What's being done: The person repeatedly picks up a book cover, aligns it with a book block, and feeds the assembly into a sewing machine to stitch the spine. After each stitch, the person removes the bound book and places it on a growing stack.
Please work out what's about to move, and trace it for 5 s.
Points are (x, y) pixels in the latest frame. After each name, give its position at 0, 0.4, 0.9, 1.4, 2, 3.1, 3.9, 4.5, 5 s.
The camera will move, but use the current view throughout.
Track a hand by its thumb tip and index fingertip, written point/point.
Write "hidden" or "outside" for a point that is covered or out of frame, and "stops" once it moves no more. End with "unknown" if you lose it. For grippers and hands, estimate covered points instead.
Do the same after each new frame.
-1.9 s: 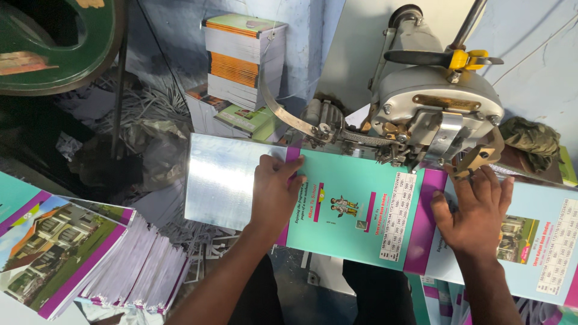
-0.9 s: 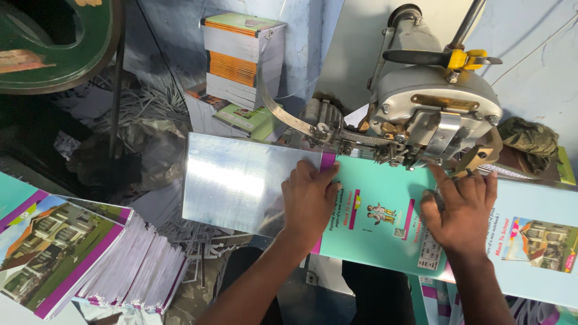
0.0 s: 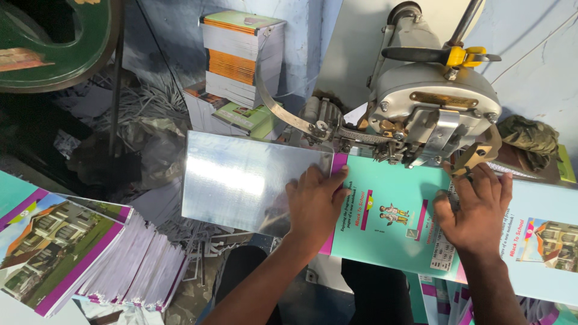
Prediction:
teal and blue booklet with purple stripes: (473, 227) (505, 227) (525, 231) (534, 233) (530, 235) (560, 262) outside outside outside
left hand: (349, 193)/(347, 170) (363, 196)/(364, 171) (370, 211)/(372, 180) (373, 212)/(377, 180) (373, 211)/(376, 179) (409, 215)/(415, 177) (454, 275)/(469, 250) (470, 278)/(490, 251) (465, 278)/(482, 253)
right hand: (439, 198)/(448, 165) (413, 195)/(424, 164) (420, 195)/(437, 163) (427, 196)/(446, 165) (440, 202)/(455, 169) (569, 235)/(573, 201) outside outside outside

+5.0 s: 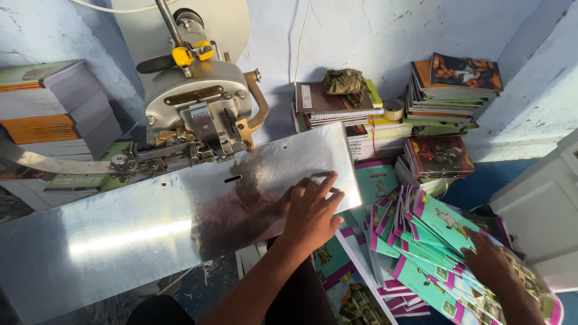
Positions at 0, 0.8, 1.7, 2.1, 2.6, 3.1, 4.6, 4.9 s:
teal and blue booklet with purple stripes: (488, 251) (437, 251) (437, 251) hidden hidden hidden hidden hidden
left hand: (338, 222)/(341, 195) (302, 203)/(298, 184) (151, 238)/(149, 235) (88, 282)/(81, 274) outside outside outside outside
right hand: (461, 248)/(465, 225) (371, 177)/(377, 153) (196, 210)/(184, 189) (133, 237)/(121, 215) (94, 258)/(79, 235) (94, 259)/(83, 234) (70, 286)/(61, 266) outside

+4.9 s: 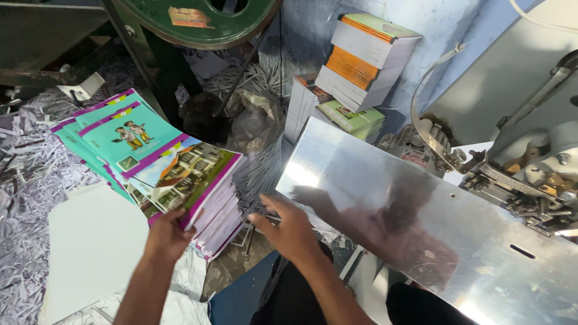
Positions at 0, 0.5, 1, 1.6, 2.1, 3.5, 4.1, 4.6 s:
teal and blue booklet with purple stripes: (155, 156) (186, 170) (226, 174) (239, 180) (238, 182) (284, 195) (302, 198) (300, 201)
left hand: (179, 212)/(179, 209) (238, 224)/(245, 216) (273, 227)/(279, 242) (278, 161)/(280, 139) (272, 162)/(273, 149) (305, 168)/(305, 160) (250, 124)/(233, 144) (201, 123)/(207, 141)
right hand: (252, 219)/(264, 196) (250, 204)/(253, 198) (312, 198)/(312, 188) (324, 206)/(324, 195) (325, 207)/(327, 196) (383, 244)/(383, 251) (417, 261)/(414, 255) (419, 262)/(414, 257)

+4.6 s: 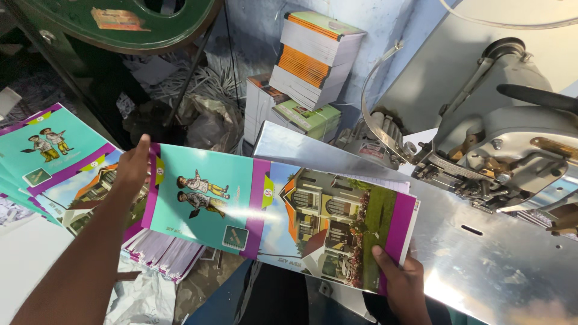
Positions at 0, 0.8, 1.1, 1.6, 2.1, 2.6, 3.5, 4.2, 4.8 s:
teal and blue booklet with purple stripes: (257, 208) (248, 198) (250, 189) (227, 182) (225, 186) (202, 176) (213, 144) (257, 164) (288, 179)
left hand: (144, 137)/(156, 156) (100, 193)/(101, 173) (104, 187)/(94, 164) (91, 146)/(78, 135) (90, 143)/(77, 129) (51, 140)/(35, 131) (85, 81)/(72, 65) (166, 91)/(162, 77) (208, 108)/(207, 97)
right hand: (378, 251)/(374, 247) (371, 237)/(371, 226) (385, 228)/(377, 222) (400, 229)/(391, 221) (408, 246)/(399, 233) (376, 248)/(366, 244) (366, 177)/(352, 165) (382, 190)/(389, 206) (415, 209)/(428, 237)

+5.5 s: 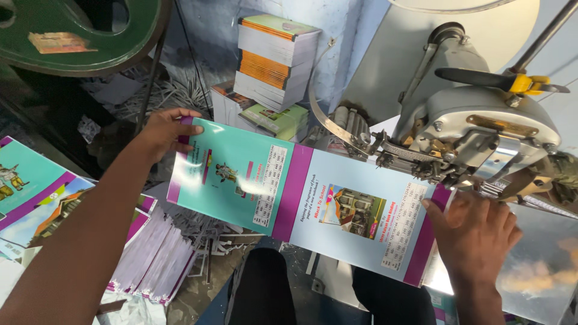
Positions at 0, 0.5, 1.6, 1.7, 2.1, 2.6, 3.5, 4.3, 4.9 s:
teal and blue booklet with purple stripes: (293, 192) (299, 196) (306, 199) (308, 201) (317, 203) (333, 207) (352, 212) (370, 218) (395, 224)
left hand: (199, 130)/(199, 120) (206, 134)/(205, 122) (203, 127)/(208, 123) (204, 128)/(209, 123) (216, 132)/(219, 125) (228, 136)/(221, 126) (245, 142)/(237, 134) (261, 145)/(253, 138) (283, 151)/(276, 142)
right hand: (423, 208)/(469, 194) (437, 212)/(463, 190) (446, 215)/(472, 188) (447, 216)/(474, 189) (432, 208)/(452, 186) (445, 209)/(470, 189) (470, 216)/(492, 195) (454, 212)/(462, 185) (480, 218)/(488, 194)

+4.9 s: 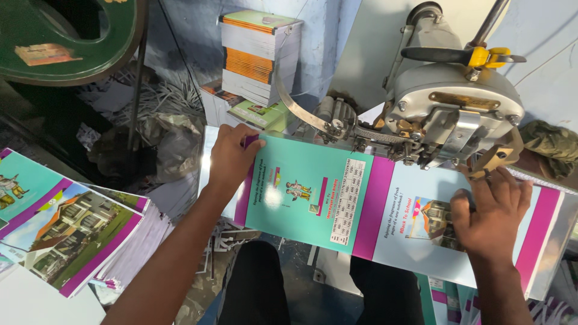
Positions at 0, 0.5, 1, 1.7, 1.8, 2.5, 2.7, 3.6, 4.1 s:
teal and blue booklet with purple stripes: (374, 208) (375, 208) (405, 215) (440, 220) (441, 219) (453, 224) (465, 226) (494, 230) (501, 233)
left hand: (262, 144)/(255, 136) (262, 143)/(254, 135) (288, 151)/(280, 139) (318, 168)/(314, 149) (318, 168)/(313, 149) (328, 172)/(323, 152) (337, 176)/(334, 155) (362, 196)/(360, 167) (365, 197)/(363, 169)
right hand: (458, 197)/(464, 172) (459, 197)/(472, 179) (422, 190)/(441, 165) (449, 191)/(461, 165) (450, 191)/(463, 165) (440, 190)/(465, 165) (429, 191)/(448, 164) (454, 194)/(470, 176) (457, 193)/(477, 175)

